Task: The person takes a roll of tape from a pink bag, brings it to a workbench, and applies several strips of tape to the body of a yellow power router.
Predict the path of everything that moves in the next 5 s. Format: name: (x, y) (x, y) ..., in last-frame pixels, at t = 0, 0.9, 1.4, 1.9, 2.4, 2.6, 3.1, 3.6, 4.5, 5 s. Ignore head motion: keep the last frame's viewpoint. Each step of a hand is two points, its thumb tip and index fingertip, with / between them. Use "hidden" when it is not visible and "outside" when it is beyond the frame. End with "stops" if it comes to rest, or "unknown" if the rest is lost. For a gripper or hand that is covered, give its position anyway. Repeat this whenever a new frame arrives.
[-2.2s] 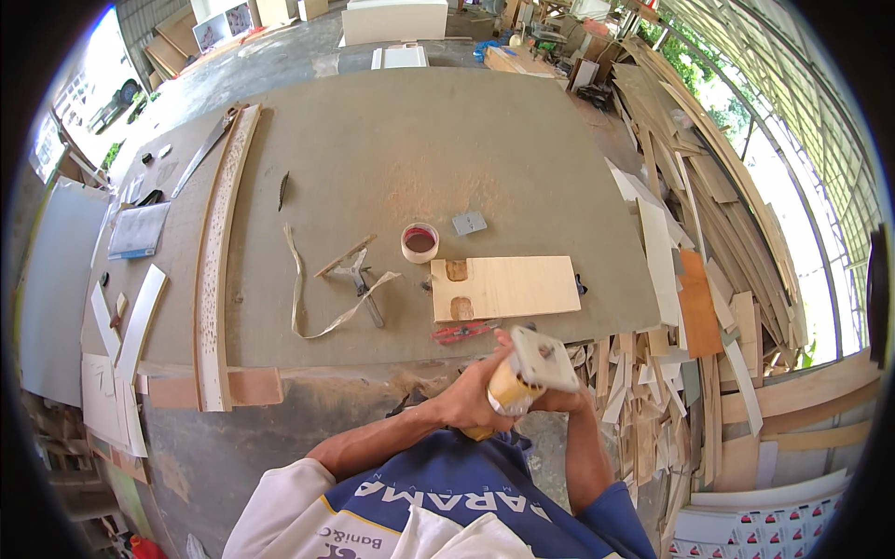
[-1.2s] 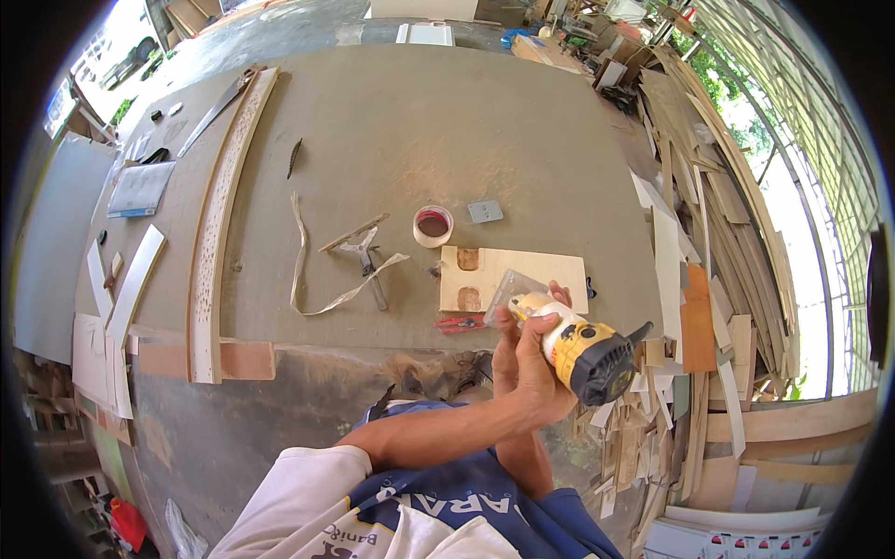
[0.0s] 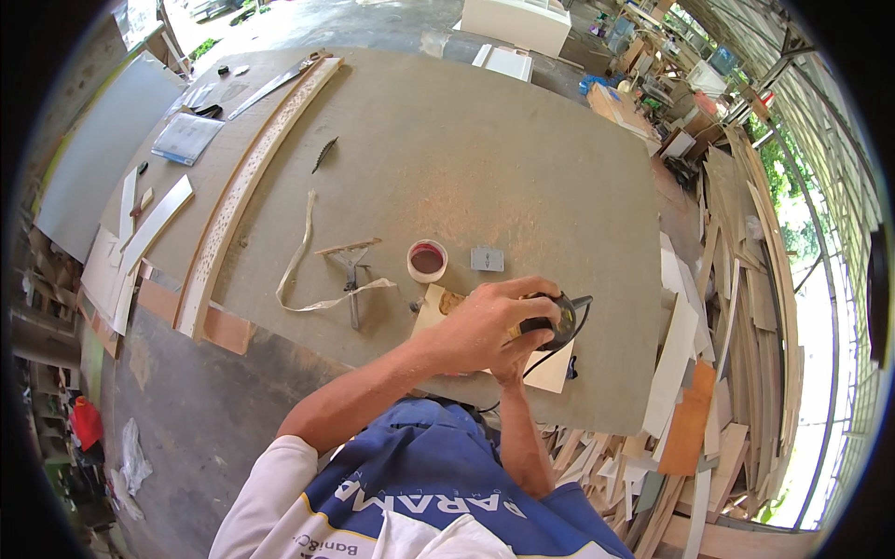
yellow power router: (543, 320) (514, 318) (512, 308) (512, 302) (510, 303) (515, 299) (514, 295) (512, 291) (507, 298) (503, 305)
left hand: (545, 333)/(553, 319) (469, 310)/(477, 279) (458, 344)/(456, 292) (461, 340)/(456, 289) (460, 341)/(456, 291) (461, 341)/(457, 294) (464, 338)/(458, 294) (463, 343)/(458, 295) (462, 339)/(454, 290) (462, 340)/(453, 288)
right hand: (484, 322)/(514, 296) (465, 324)/(496, 293) (466, 323)/(490, 286) (471, 322)/(488, 284) (473, 327)/(487, 287) (479, 326)/(490, 285) (477, 320)/(490, 281) (477, 316)/(492, 277) (470, 325)/(486, 282) (466, 329)/(483, 286)

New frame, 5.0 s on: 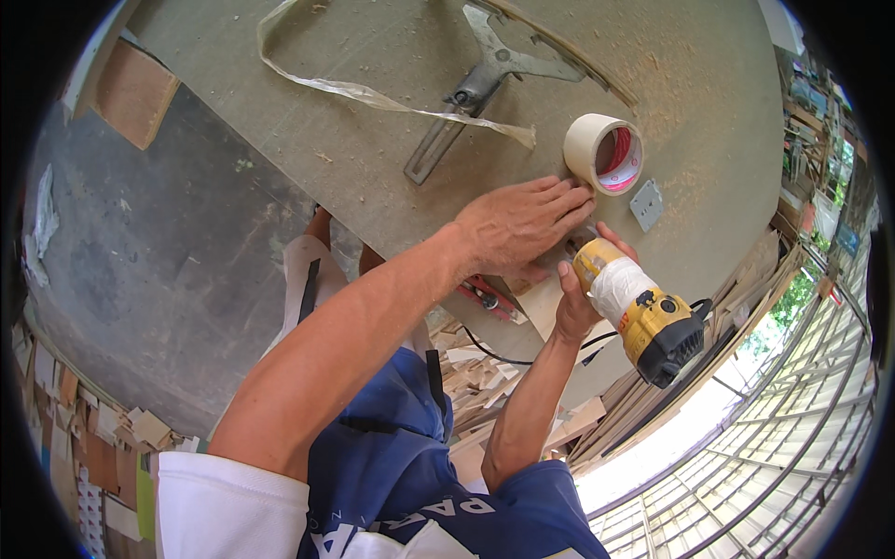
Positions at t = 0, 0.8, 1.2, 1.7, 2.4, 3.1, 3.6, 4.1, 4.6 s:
yellow power router: (628, 296) (628, 295) (631, 291) (644, 280) (632, 291) (636, 294) (629, 297) (626, 296) (634, 290)
right hand: (557, 263)/(623, 239) (556, 263)/(617, 235) (556, 258)/(622, 231) (572, 249)/(626, 221) (561, 259)/(623, 231) (567, 262)/(624, 236) (563, 266)/(620, 239) (559, 269)/(615, 236) (559, 262)/(619, 230)

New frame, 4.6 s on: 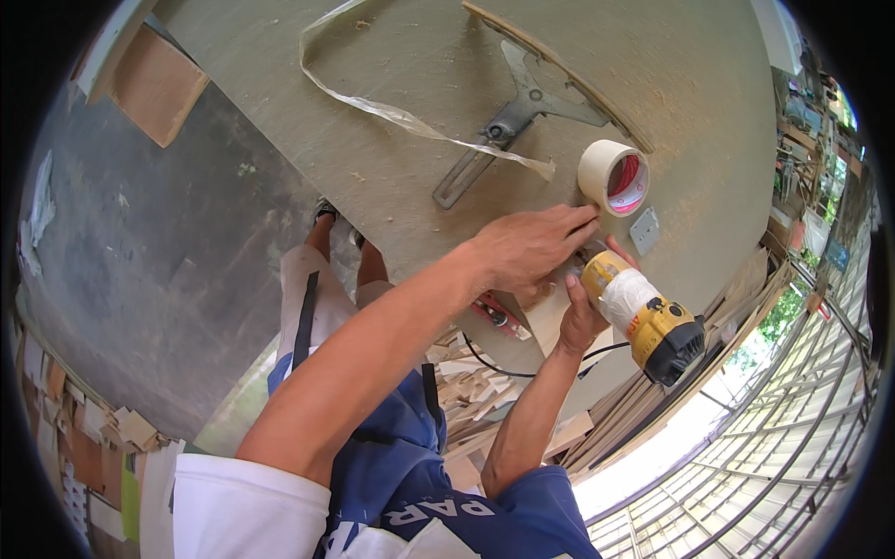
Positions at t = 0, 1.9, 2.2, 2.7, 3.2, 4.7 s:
yellow power router: (633, 302) (632, 301) (636, 297) (645, 290) (652, 284) (638, 296)
right hand: (566, 276)/(620, 247) (566, 274)/(621, 246) (568, 271)/(623, 245) (581, 264)/(633, 239) (588, 257)/(639, 236) (574, 271)/(626, 244)

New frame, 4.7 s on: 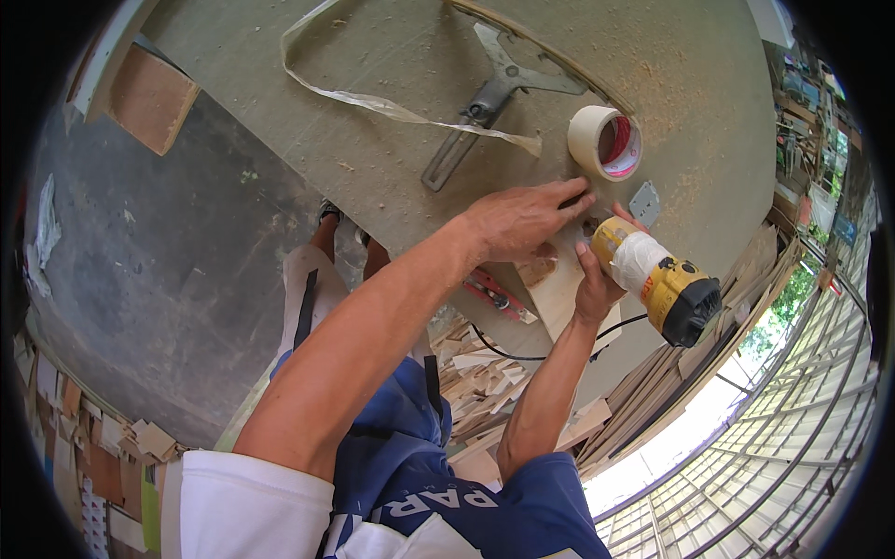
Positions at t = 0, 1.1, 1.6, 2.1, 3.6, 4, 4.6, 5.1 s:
yellow power router: (646, 267) (660, 248) (659, 246) (646, 260) (647, 267) (653, 258) (646, 269) (655, 258)
left hand: (549, 253)/(595, 193) (549, 247)/(597, 199) (553, 246)/(600, 188) (553, 248)/(601, 186) (550, 250)/(592, 208) stops
right hand: (579, 245)/(629, 214) (595, 228)/(641, 194) (590, 228)/(635, 193) (578, 242)/(625, 206) (582, 249)/(630, 215) (589, 238)/(634, 207) (582, 251)/(627, 218) (595, 241)/(638, 210)

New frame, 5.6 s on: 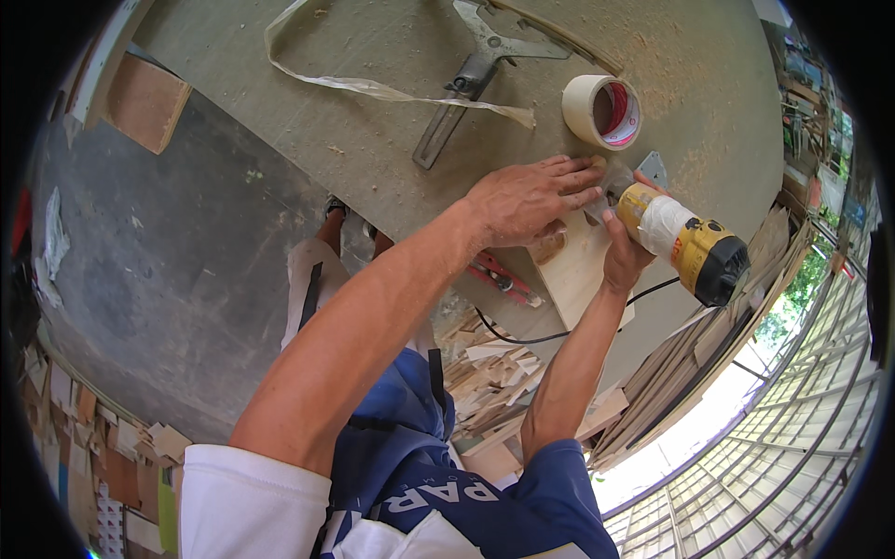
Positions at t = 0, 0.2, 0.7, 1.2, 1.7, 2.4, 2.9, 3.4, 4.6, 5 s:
yellow power router: (671, 231) (672, 226) (672, 218) (673, 222) (670, 236) (662, 249) (659, 247) (664, 239) (661, 226) (656, 221)
left hand: (558, 224)/(599, 189) (559, 224)/(603, 188) (558, 225)/(601, 176) (557, 224)/(602, 180) (558, 224)/(596, 189) (555, 228)/(595, 184) (552, 230)/(591, 195) (555, 230)/(592, 185) (554, 231)/(601, 170) (556, 230)/(603, 165)
right hand: (606, 212)/(650, 179) (606, 207)/(651, 176) (602, 198)/(651, 170) (604, 201)/(654, 175) (608, 216)/(652, 187) (601, 229)/(647, 201) (598, 227)/(645, 199) (601, 218)/(650, 193) (599, 205)/(651, 184) (591, 202)/(642, 177)

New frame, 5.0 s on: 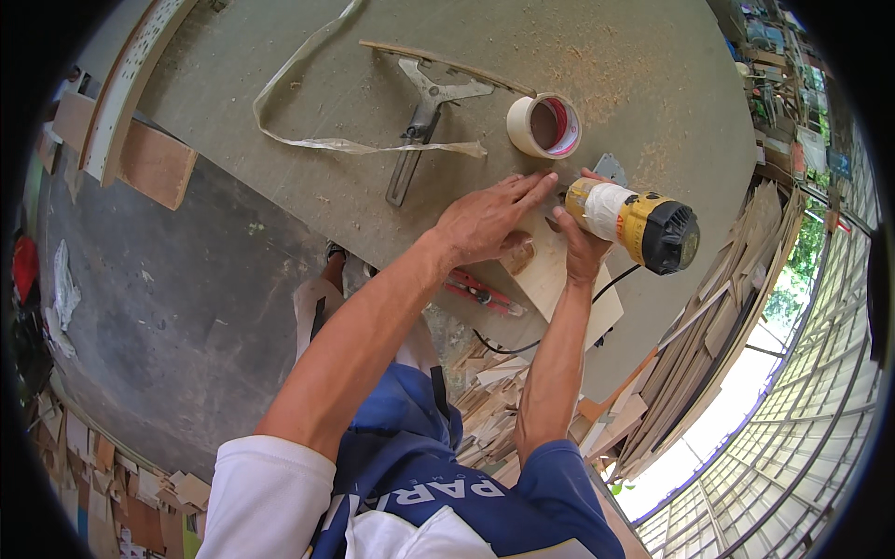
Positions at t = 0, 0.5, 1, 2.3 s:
yellow power router: (617, 215) (607, 226) (605, 241) (658, 421)
left hand: (526, 241)/(555, 174) (525, 241)/(550, 174) (524, 243)/(549, 176) (513, 236)/(532, 186)
right hand: (553, 211)/(597, 178) (542, 222)/(586, 184) (541, 236)/(583, 197) (634, 366)/(688, 383)

